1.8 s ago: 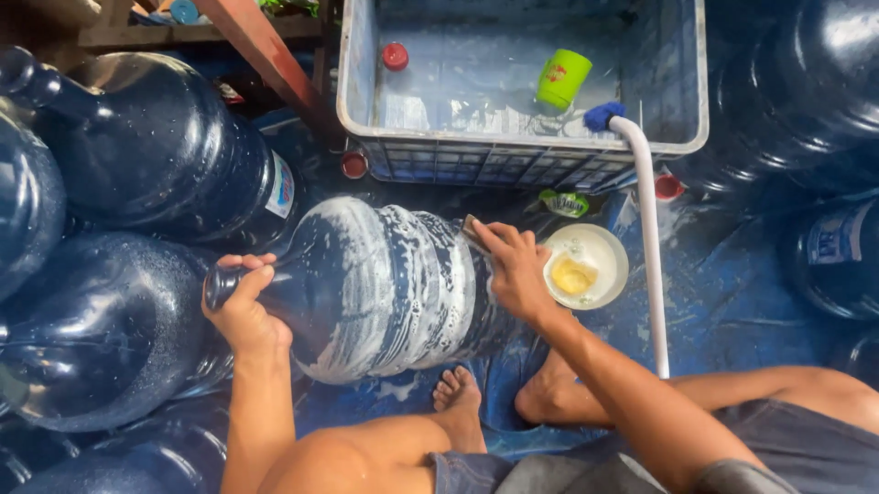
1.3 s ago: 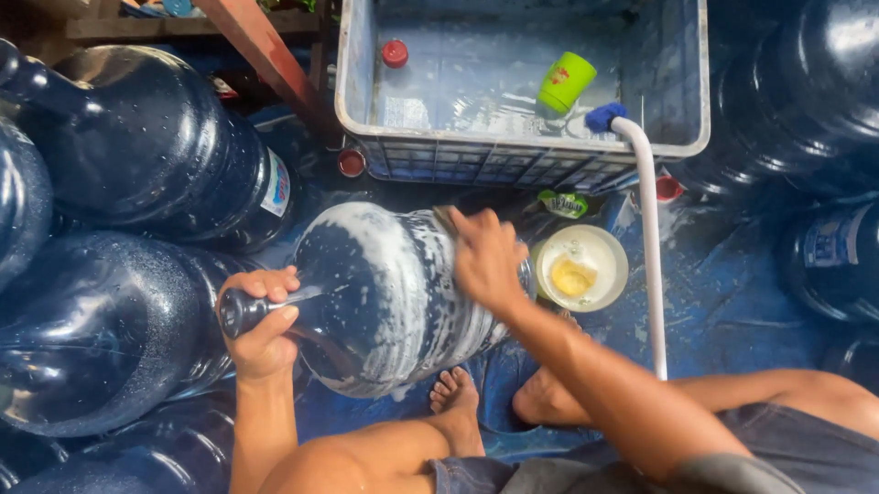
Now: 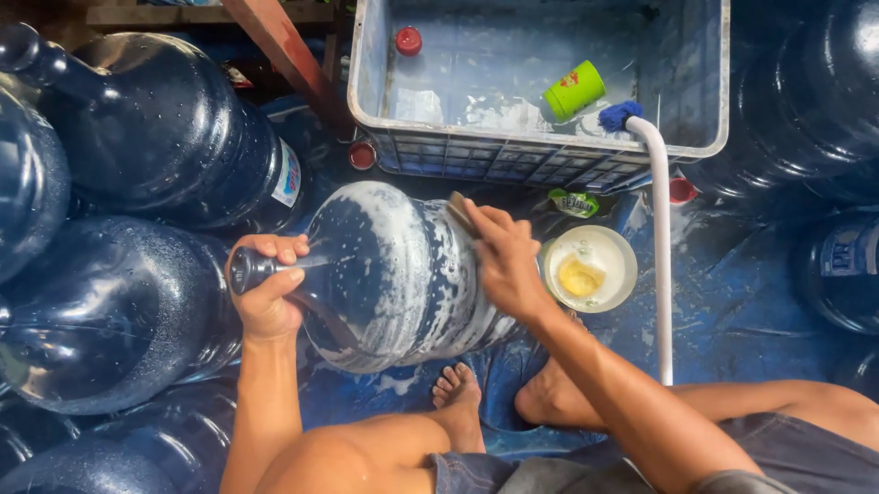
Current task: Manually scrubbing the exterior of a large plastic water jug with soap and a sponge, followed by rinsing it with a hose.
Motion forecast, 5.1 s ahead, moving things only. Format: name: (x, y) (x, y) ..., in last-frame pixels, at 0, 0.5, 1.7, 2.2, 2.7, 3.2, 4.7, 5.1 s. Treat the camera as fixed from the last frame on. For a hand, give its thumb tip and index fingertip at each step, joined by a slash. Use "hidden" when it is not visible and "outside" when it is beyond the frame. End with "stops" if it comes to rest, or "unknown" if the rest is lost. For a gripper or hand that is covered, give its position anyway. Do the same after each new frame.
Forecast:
small brown scrubbing sponge: (460, 211) (433, 208) (575, 262) (491, 257) (473, 249) (499, 235) (466, 270) (493, 236)
left hand: (306, 276)/(269, 259) (317, 285)/(280, 268) (259, 257)/(228, 256) (249, 261)/(227, 255) (240, 279)/(214, 266) (245, 277)/(223, 262) (243, 241)/(223, 243) (281, 271)/(245, 238)
right hand: (483, 247)/(467, 200) (442, 228)/(441, 199) (578, 288)/(579, 271) (487, 293)/(498, 248) (487, 290)/(479, 245) (523, 267)/(502, 230) (488, 301)/(468, 268) (505, 268)/(496, 231)

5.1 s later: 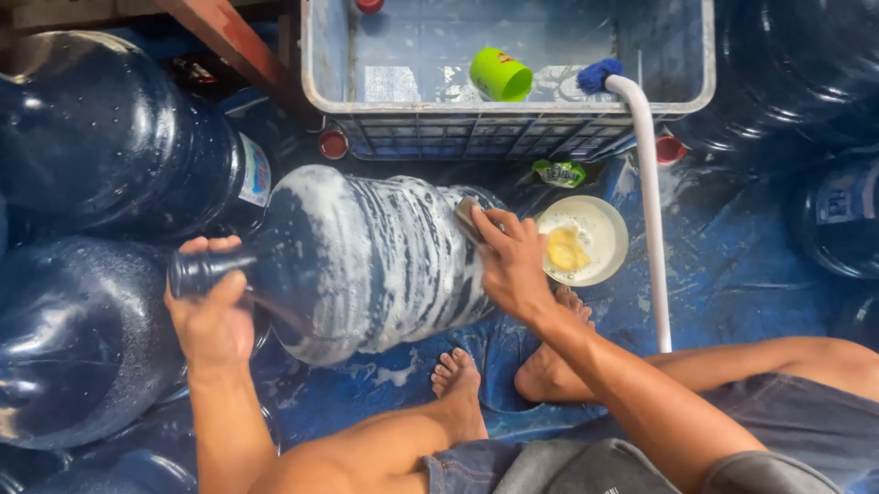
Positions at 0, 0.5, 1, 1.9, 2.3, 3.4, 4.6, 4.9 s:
large blue plastic water jug: (368, 263) (379, 276) (377, 290) (379, 283) (377, 286) (375, 280) (374, 268) (371, 271)
small brown scrubbing sponge: (468, 217) (477, 267) (471, 270) (545, 215) (569, 233) (461, 210) (440, 292) (458, 197)
left hand: (249, 278)/(205, 248) (230, 291)/(203, 275) (219, 291)/(196, 286) (222, 283)/(203, 278) (237, 310)/(198, 302) (231, 295)/(205, 279) (222, 272)/(196, 276) (226, 281)/(199, 284)
right hand: (484, 249)/(472, 212) (474, 305)/(481, 258) (497, 304)/(475, 267) (566, 258)/(555, 210) (573, 260)/(574, 229) (479, 246)/(461, 213) (473, 312)/(440, 294) (481, 236)/(456, 193)

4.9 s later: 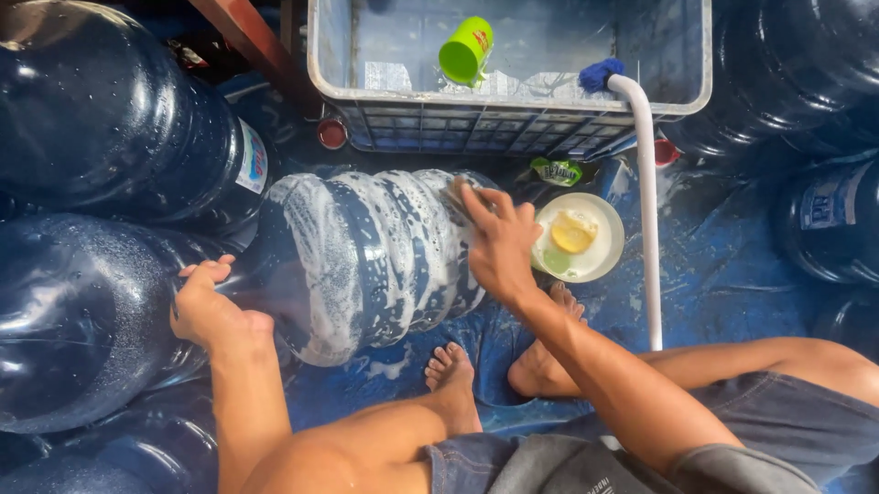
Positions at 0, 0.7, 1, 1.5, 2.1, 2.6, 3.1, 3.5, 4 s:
small brown scrubbing sponge: (460, 192) (463, 233) (479, 191) (468, 219) (439, 241) (448, 297) (468, 261) (471, 267) (428, 180)
left hand: (218, 268)/(191, 270) (223, 267)/(189, 272) (275, 270)/(223, 249) (234, 279)/(191, 270) (217, 265)/(182, 264) (220, 255)/(188, 257) (214, 261)/(198, 265) (229, 263)/(194, 258) (245, 256)/(209, 250)
right hand: (481, 232)/(459, 188) (458, 266)/(460, 224) (483, 219)/(479, 187) (466, 249)/(467, 206) (476, 266)/(436, 237) (484, 311)/(449, 296) (475, 288)/(469, 255) (463, 300)/(470, 257) (451, 201)/(428, 178)

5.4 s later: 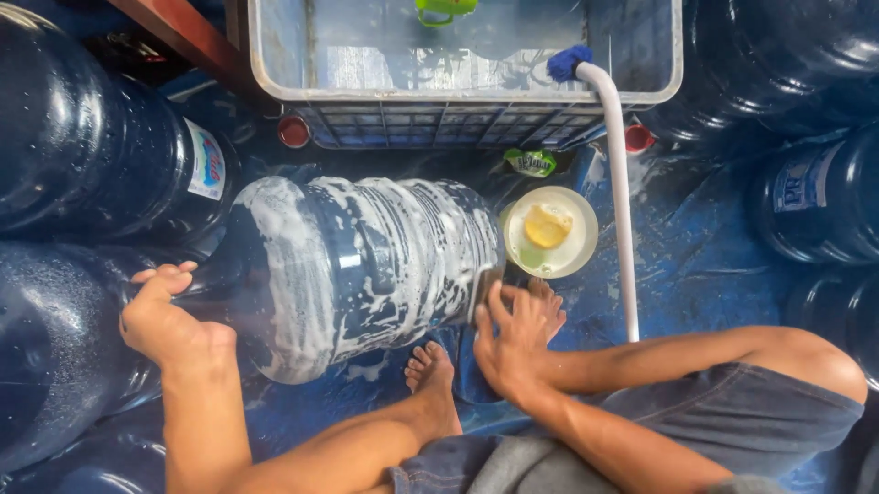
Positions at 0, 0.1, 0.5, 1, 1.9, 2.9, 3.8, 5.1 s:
large blue plastic water jug: (343, 274) (345, 275) (338, 284) (343, 257) (348, 284) (338, 275) (340, 285) (385, 259)
small brown scrubbing sponge: (486, 288) (493, 240) (471, 216) (537, 218) (450, 186) (483, 246) (482, 173) (462, 120)
left hand: (177, 290)/(157, 279) (185, 295)/(158, 280) (174, 312)/(147, 293) (199, 345)/(155, 298) (185, 315)/(151, 298) (164, 303)/(149, 305) (151, 353)/(113, 333) (323, 266)/(304, 173)
right hand: (483, 312)/(489, 287) (491, 273)/(496, 235) (476, 247)/(475, 213) (540, 251)/(539, 216) (464, 204)/(453, 198) (474, 284)/(484, 253) (506, 191)/(495, 168) (482, 135)/(471, 108)

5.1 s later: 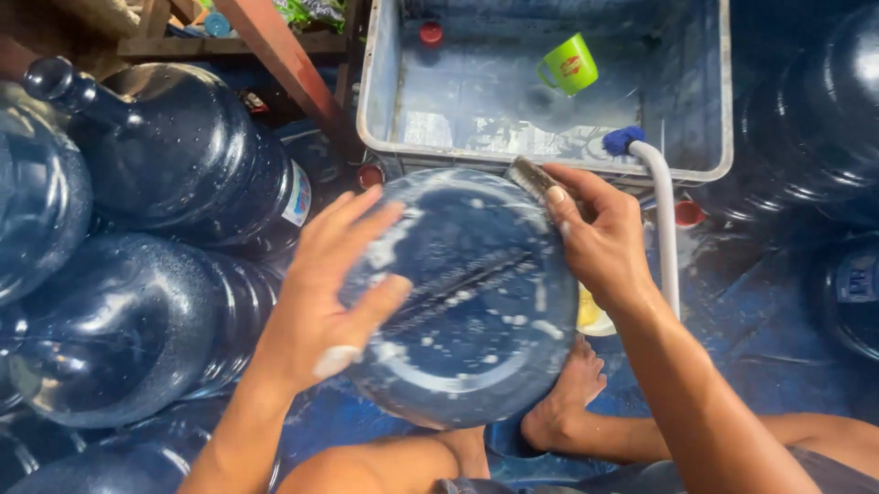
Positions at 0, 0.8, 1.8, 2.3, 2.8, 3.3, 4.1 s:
large blue plastic water jug: (453, 295) (400, 260) (410, 256) (422, 269) (413, 277) (400, 263) (382, 254)
small brown scrubbing sponge: (536, 182) (572, 254) (474, 322) (463, 328) (542, 267) (485, 346) (495, 304)
left hand: (403, 293)/(400, 213) (433, 238)/(407, 163) (443, 233)/(416, 163) (455, 241)/(445, 175) (437, 257)/(438, 187) (432, 237)/(428, 172) (396, 203)/(371, 160)
right hand: (553, 197)/(544, 173) (576, 284)/(583, 239) (501, 348)/(481, 321) (504, 368)/(462, 321) (539, 299)/(550, 260) (476, 353)/(482, 356) (494, 314)/(488, 303)

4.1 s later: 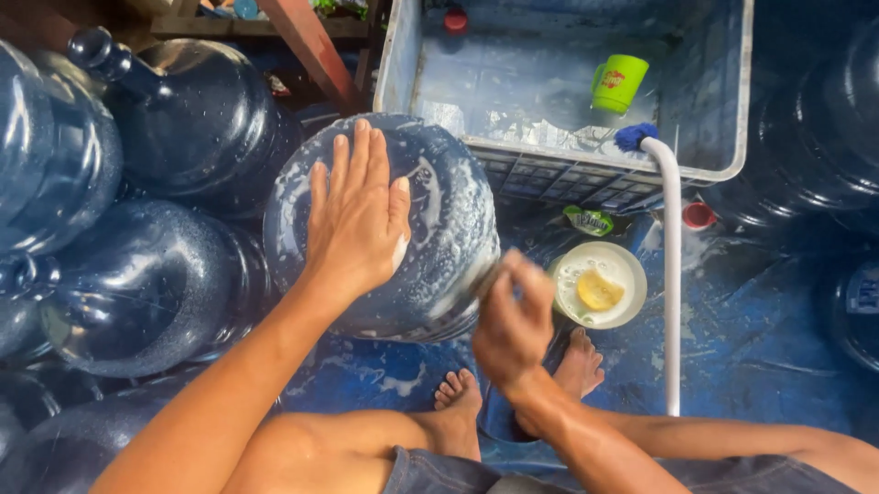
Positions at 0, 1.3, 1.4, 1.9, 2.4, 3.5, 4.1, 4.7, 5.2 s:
large blue plastic water jug: (382, 229) (387, 230) (395, 239) (410, 248) (428, 266) (407, 264) (389, 241) (380, 228) (380, 235)
small brown scrubbing sponge: (489, 281) (441, 312) (485, 242) (471, 273) (501, 230) (445, 313) (458, 335) (465, 292) (479, 291)
left hand: (396, 179)/(375, 137) (420, 197)/(395, 142) (434, 216)/(418, 152) (443, 229)/(465, 179) (455, 235)/(474, 192) (453, 247)/(464, 179) (441, 226)/(438, 153) (428, 185)/(405, 128) (427, 203)/(420, 146)
right hand: (487, 291)/(482, 280) (472, 341)/(441, 322) (501, 263)/(485, 237) (534, 373)/(466, 272) (550, 280)/(493, 230) (498, 351)/(445, 316) (448, 350)/(450, 347) (467, 301)/(460, 297) (484, 300)/(470, 288)

